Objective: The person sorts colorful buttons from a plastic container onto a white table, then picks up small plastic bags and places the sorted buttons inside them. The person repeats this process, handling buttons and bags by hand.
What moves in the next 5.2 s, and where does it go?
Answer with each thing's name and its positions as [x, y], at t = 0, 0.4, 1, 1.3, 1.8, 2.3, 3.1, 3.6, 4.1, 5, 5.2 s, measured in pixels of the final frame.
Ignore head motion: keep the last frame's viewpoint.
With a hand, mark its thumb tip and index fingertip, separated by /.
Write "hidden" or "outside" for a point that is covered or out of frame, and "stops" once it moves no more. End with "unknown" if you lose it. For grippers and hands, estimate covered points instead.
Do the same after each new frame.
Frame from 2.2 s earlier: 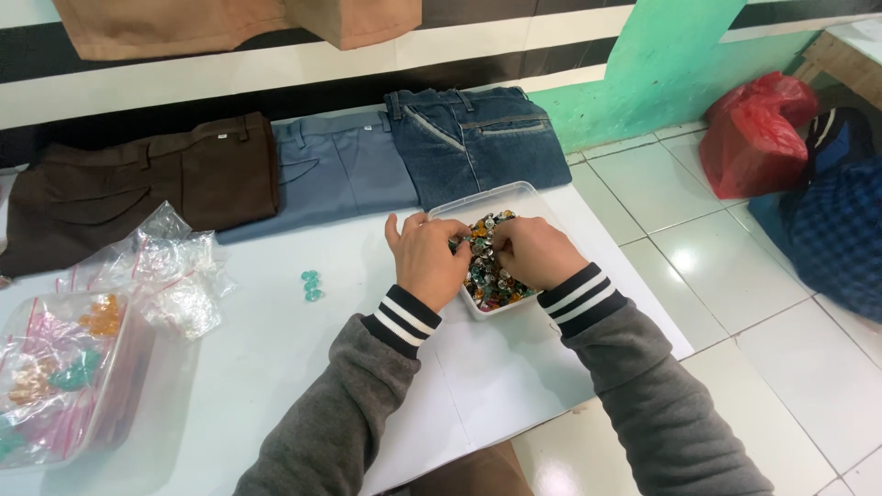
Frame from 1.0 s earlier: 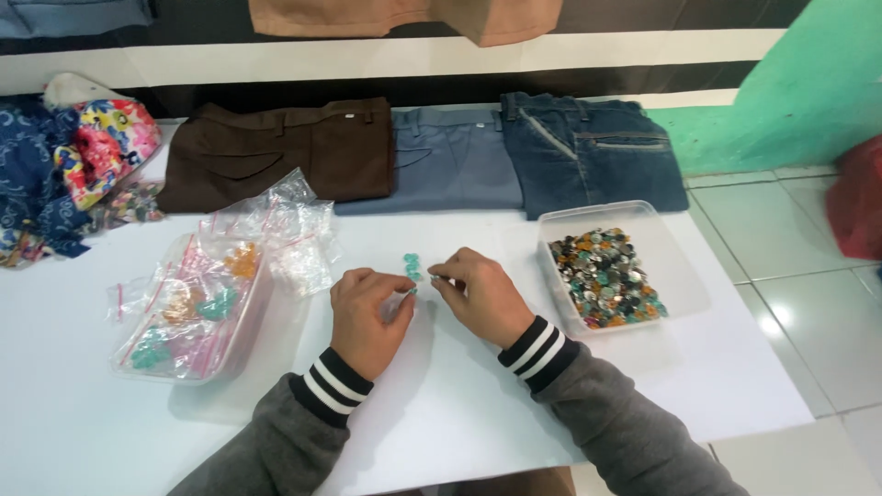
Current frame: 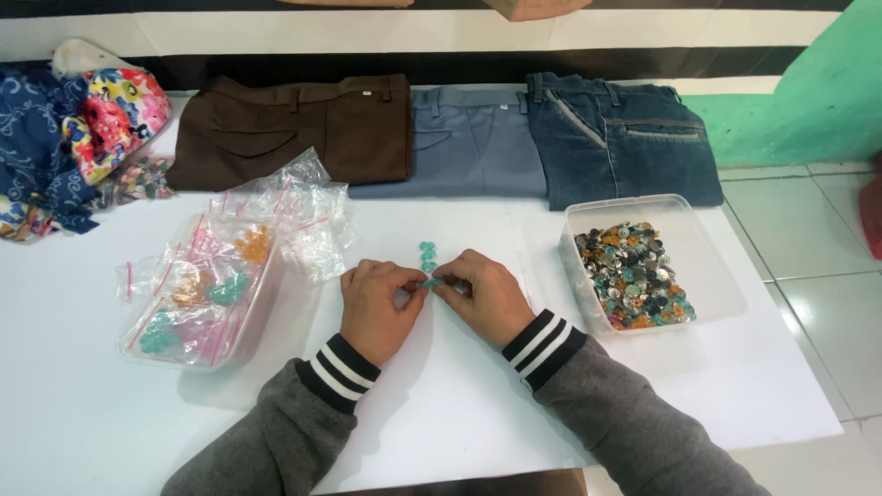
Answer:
small clear zip bag with red seal: hidden hidden hidden hidden hidden hidden [330, 235] [401, 221] [410, 250] [405, 249] [408, 242]
left hand: [421, 291]/[424, 283] [410, 275]/[417, 265] [418, 272]/[422, 270] [417, 273]/[422, 271] [418, 265]/[423, 260] [416, 252]/[421, 242] [347, 275]/[334, 278] [392, 250]/[395, 254] [439, 259]/[419, 257] [430, 261]/[426, 266] [416, 257]/[412, 251]
right hand: [441, 287]/[436, 276] [450, 267]/[440, 260] [443, 268]/[434, 262] [446, 266]/[437, 260] [443, 261]/[433, 255] [445, 247]/[437, 235] [453, 261]/[446, 256] [456, 233]/[449, 247] [448, 249]/[442, 241] [448, 251]/[439, 248] [445, 250]/[438, 249]

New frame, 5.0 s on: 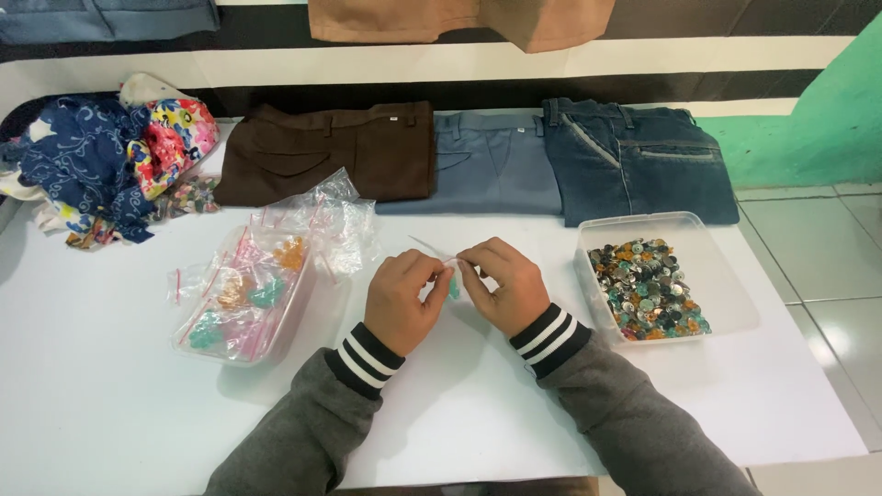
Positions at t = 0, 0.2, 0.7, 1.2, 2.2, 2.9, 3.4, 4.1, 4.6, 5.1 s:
small clear zip bag with red seal: [425, 259] [427, 252] [442, 275] [446, 260] [413, 260] [404, 252] [424, 267] [409, 251] [413, 255] [419, 259]
bunch of teal buttons: [452, 288] [452, 288] [452, 288] [452, 288] [452, 288] [452, 288] [452, 288] [445, 288] [445, 289] [451, 270]
left hand: [447, 271]/[443, 275] [434, 267]/[431, 261] [444, 275]/[446, 270] [464, 282]/[461, 234] [433, 265]/[424, 232] [424, 259]/[414, 226] [446, 274]/[438, 241] [427, 258]/[415, 225] [432, 262]/[419, 227] [439, 267]/[427, 230]
right hand: [464, 261]/[456, 259] [462, 261]/[455, 260] [454, 271]/[445, 267] [469, 259]/[463, 256] [467, 260]/[460, 254] [453, 270]/[441, 261] [448, 252]/[431, 232] [459, 285]/[437, 278] [453, 284]/[447, 280] [459, 251]/[449, 242]

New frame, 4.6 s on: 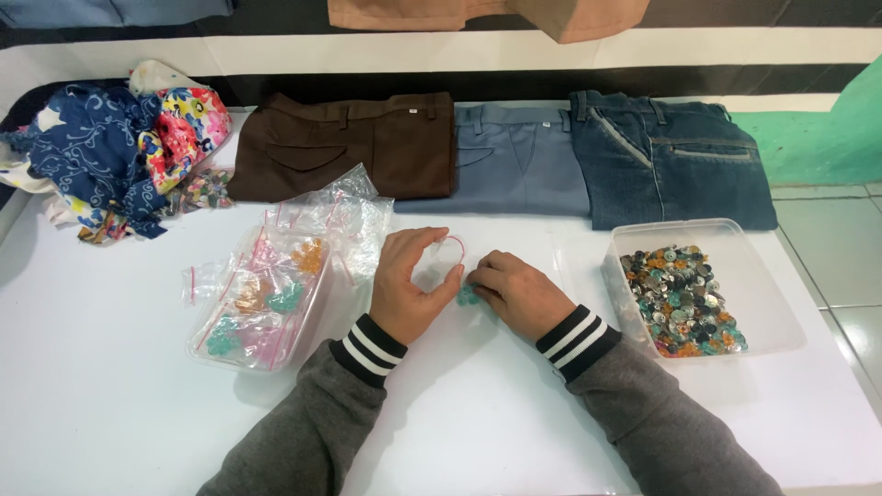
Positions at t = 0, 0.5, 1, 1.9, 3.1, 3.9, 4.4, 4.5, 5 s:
small clear zip bag with red seal: [440, 260] [447, 265] [426, 250] [442, 264] [443, 268] [455, 275] [460, 303] stops
bunch of teal buttons: [469, 293] [481, 278] [465, 295] [432, 274] [435, 276] [449, 287] [463, 318] stops
left hand: [460, 268]/[447, 231] [467, 274]/[456, 235] [444, 255]/[430, 225] [464, 272]/[452, 235] [462, 273]/[452, 237] [477, 280]/[464, 241] [461, 277]/[440, 276] [458, 273]/[437, 273] [449, 272]/[438, 279]
right hand: [478, 288]/[471, 284] [489, 258]/[480, 248] [479, 293]/[473, 268] [490, 262]/[483, 251] [468, 300]/[464, 295] [499, 261]/[477, 238] [484, 278]/[476, 266] [474, 302]/[467, 295] [464, 301]/[459, 295]

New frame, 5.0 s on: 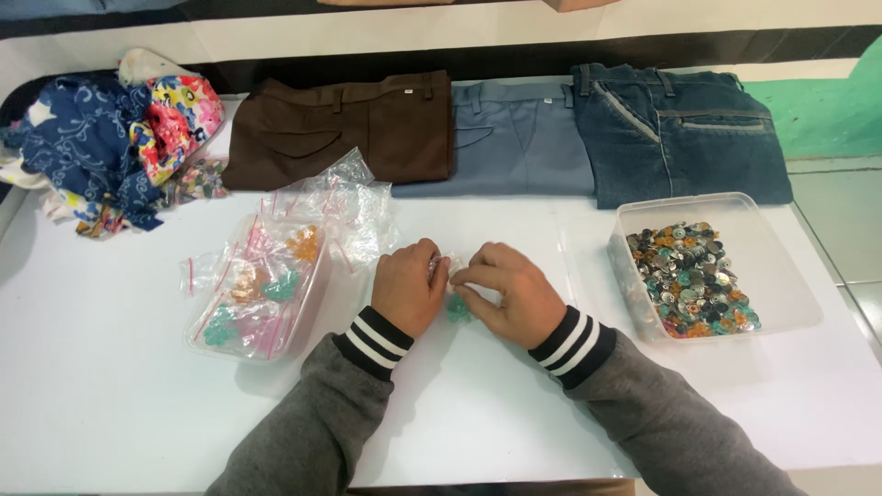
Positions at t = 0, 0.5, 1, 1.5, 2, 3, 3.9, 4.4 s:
small clear zip bag with red seal: [456, 295] [464, 297] [459, 286] [471, 300] [475, 299] [389, 298] [243, 333] [250, 320]
bunch of teal buttons: [456, 307] [464, 312] [461, 305] [475, 320] [476, 317] [394, 324] [255, 336] [263, 325]
left hand: [446, 259]/[435, 266] [455, 260]/[450, 264] [441, 255]/[439, 260] [451, 276]/[450, 270] [463, 283]/[463, 276] [375, 341]/[362, 338] [200, 341]/[188, 347] [136, 365]/[136, 362]
right hand: [460, 288]/[455, 282] [471, 284]/[470, 234] [465, 289]/[462, 265] [467, 292]/[466, 266] [476, 282]/[474, 237] [406, 321]/[400, 267] [222, 347]/[230, 331] [285, 329]/[283, 304]

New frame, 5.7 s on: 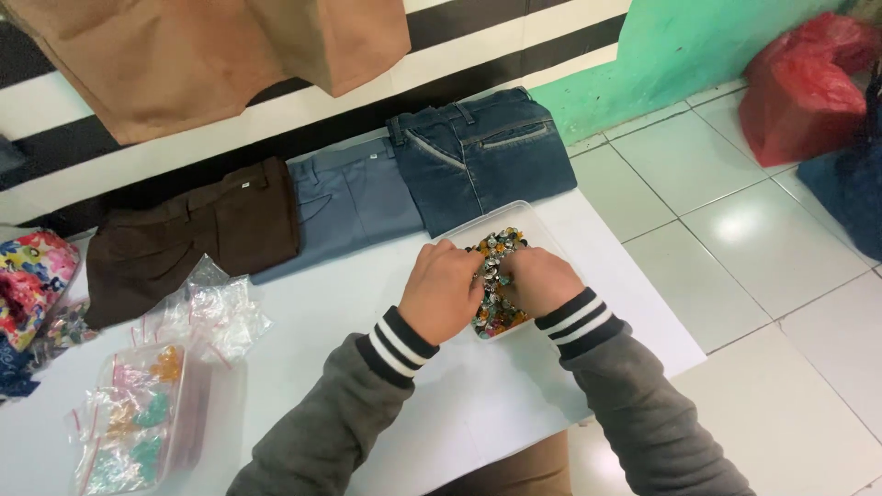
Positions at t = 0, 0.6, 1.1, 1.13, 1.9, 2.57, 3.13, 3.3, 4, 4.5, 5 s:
left hand: [476, 281]/[477, 275] [475, 269]/[473, 275] [484, 254]/[491, 248] [482, 257]/[487, 247] [461, 253]/[466, 240] [467, 266]/[470, 256] [469, 266]/[472, 258] [471, 266]/[474, 259] [470, 265]/[474, 257] [479, 257]/[477, 252] [475, 269]/[476, 261]
right hand: [505, 285]/[507, 282] [504, 275]/[501, 275] [499, 258]/[496, 258] [499, 263]/[496, 260] [478, 295]/[474, 283] [502, 272]/[491, 266] [507, 259]/[498, 256] [488, 279]/[481, 270] [488, 260]/[482, 247] [485, 264]/[477, 244] [503, 299]/[498, 289]

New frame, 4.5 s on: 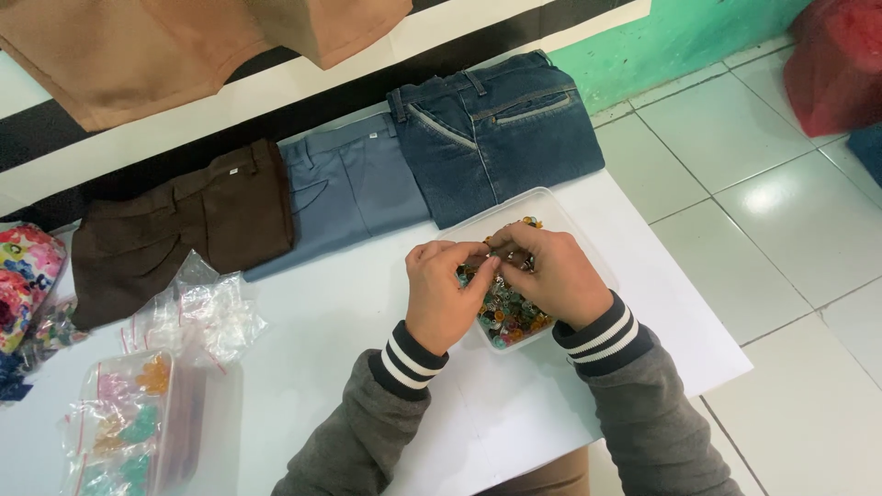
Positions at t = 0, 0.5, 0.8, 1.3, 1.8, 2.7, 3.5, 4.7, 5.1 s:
pair of teal buttons: hidden hidden hidden [490, 267] [452, 277] [298, 339] [309, 339] [326, 342] [326, 342]
left hand: [493, 259]/[490, 253] [488, 271]/[489, 262] [487, 272]/[491, 263] [484, 273]/[488, 263] [452, 282]/[457, 269] [324, 331]/[323, 318] [324, 334]/[317, 317] [486, 312]/[497, 297] [479, 269]/[490, 256]
right hand: [499, 266]/[490, 243] [520, 303]/[513, 291] [516, 286]/[501, 274] [518, 283]/[509, 275] [480, 275]/[475, 256] [315, 335]/[307, 322] [332, 337]/[327, 319] [553, 306]/[549, 293] [555, 280]/[559, 278]

